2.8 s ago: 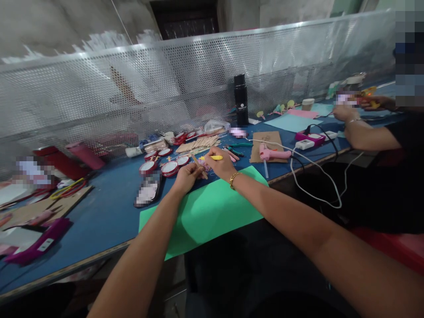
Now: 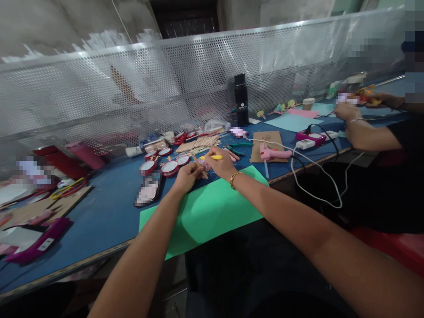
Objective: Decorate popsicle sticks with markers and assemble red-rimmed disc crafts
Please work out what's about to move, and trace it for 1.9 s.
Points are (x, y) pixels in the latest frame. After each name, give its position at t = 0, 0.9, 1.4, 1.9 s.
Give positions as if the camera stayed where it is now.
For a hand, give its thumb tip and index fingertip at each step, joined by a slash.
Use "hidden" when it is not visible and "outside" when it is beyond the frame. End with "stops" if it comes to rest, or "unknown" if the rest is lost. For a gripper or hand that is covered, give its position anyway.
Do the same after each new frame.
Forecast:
right hand: (206, 157)/(209, 161) (204, 157)/(207, 162) (204, 156)/(203, 154) (206, 154)/(204, 152)

